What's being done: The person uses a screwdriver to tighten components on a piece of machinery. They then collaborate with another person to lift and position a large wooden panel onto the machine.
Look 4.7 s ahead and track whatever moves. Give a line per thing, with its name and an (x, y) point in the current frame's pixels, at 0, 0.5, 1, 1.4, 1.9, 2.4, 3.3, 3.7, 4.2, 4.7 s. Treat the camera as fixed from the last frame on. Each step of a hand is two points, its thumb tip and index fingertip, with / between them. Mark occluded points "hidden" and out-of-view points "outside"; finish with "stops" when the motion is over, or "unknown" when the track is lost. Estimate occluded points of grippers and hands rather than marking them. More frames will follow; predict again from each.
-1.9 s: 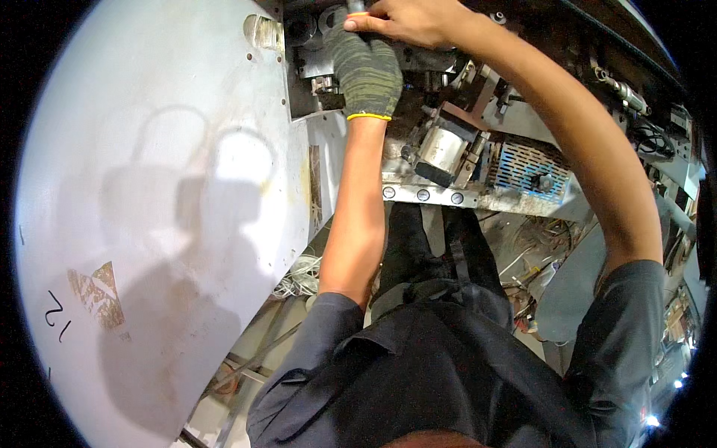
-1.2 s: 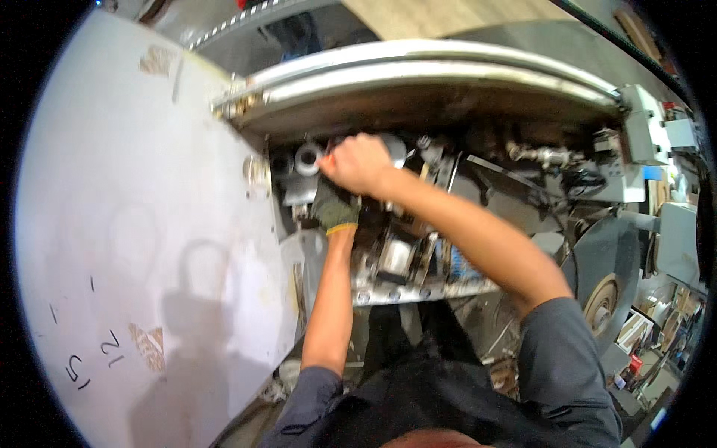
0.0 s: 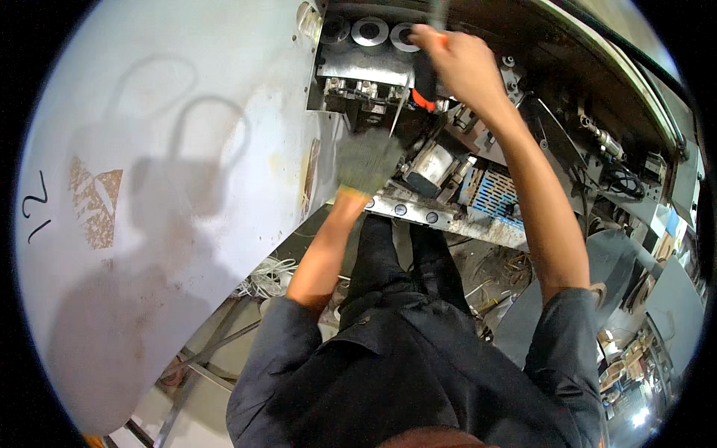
orange and black utility knife: (428, 62) (429, 226) (405, 195) (501, 99) hidden hidden hidden hidden hidden hidden
left hand: (399, 152)/(390, 151) (345, 267)/(343, 249) (399, 222)/(394, 208) (403, 85)/(397, 59) (377, 52)/(378, 39) (405, 36)/(396, 28) (405, 45)/(397, 33) (402, 48)/(398, 34) (406, 50)/(406, 36) (401, 49)/(405, 35)
right hand: (424, 33)/(432, 51) (434, 197)/(420, 217) (416, 205)/(393, 184) (493, 113)/(507, 75) (451, 49)/(458, 19) (426, 39)/(438, 28) (436, 47)/(450, 44) (437, 47)/(444, 40) (434, 49)/(443, 38) (431, 52)/(436, 31)

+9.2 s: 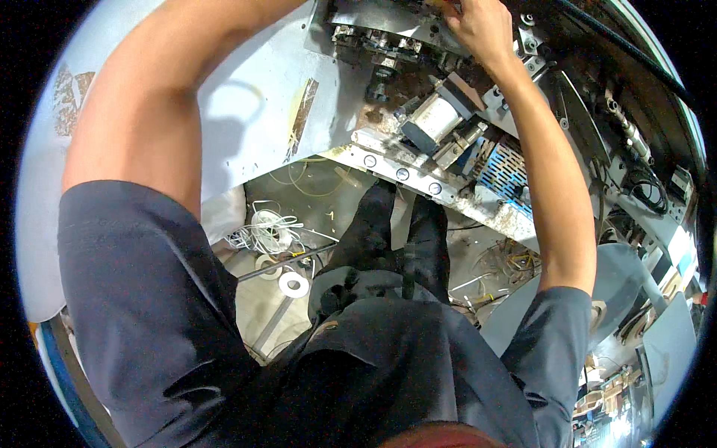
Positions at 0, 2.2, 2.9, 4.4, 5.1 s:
orange and black utility knife: hidden hidden hidden outside (362, 199)
left hand: (385, 2)/outside (385, 51)/(376, 25) (384, 39)/(376, 22) (361, 30)/(366, 21) (364, 198)/(373, 205)
right hand: (437, 0)/outside outside outside outside (565, 133)/(583, 130)

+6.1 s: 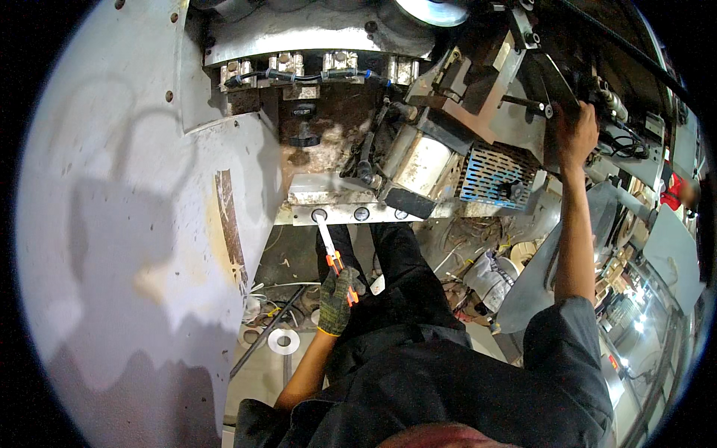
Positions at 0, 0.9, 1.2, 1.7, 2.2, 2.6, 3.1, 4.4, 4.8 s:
orange and black utility knife: (337, 267) (353, 262) (360, 262) (370, 261) (403, 267) (426, 260) (446, 235) (440, 169) (440, 169)
left hand: (344, 274)/(350, 272) (358, 274)/(364, 272) (364, 271)/(370, 276) (377, 273)/(382, 274) (406, 283)/(398, 275) (429, 276)/(417, 264) (446, 253)/(442, 236) (314, 126)/(273, 129) (308, 104)/(294, 104)
right hand: (561, 107)/(577, 101) (553, 102)/(575, 103) (542, 89)/(579, 100) (543, 88)/(585, 98) (544, 86)/(581, 98) (552, 100)/(579, 95) (542, 86)/(580, 97) (443, 327)/(448, 322) (414, 349)/(414, 348)

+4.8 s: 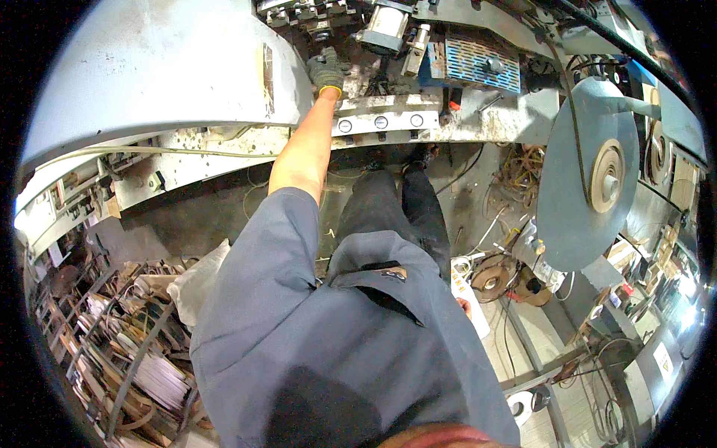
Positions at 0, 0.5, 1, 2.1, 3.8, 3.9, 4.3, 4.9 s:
left hand: (347, 56)/(337, 59) (347, 46)/(342, 49) (462, 197)/(466, 183) (639, 277)/(640, 268) (690, 148)/(687, 142) unknown
right hand: (455, 304)/(456, 305) (431, 338)/(429, 336) (522, 329)/(521, 326) (678, 327)/(678, 332) (663, 160)/(662, 161) (679, 137)/(678, 138) unknown

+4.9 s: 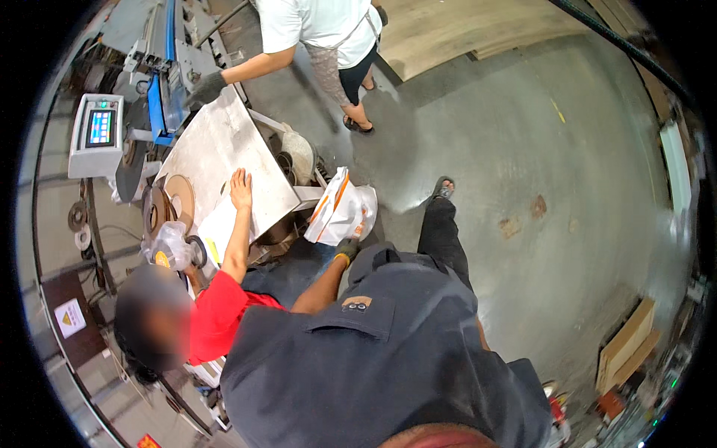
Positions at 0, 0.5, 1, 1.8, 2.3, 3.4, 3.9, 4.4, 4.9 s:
left hand: (360, 239)/(355, 243) (380, 163)/(378, 163) (394, 147)/(393, 153) (404, 111)/(411, 117) (455, 155)/(448, 158) (421, 119)/(424, 123) (398, 105)/(397, 113) (403, 77)/(398, 81) (447, 83)/(449, 90)
right hand: (469, 294)/(466, 295) (529, 119)/(528, 122) (521, 118)/(522, 125) (478, 33)/(483, 39) (466, 49)/(469, 52) (514, 82)/(513, 88) (498, 83)/(499, 87) (471, 56)/(470, 61) (496, 75)/(496, 81)

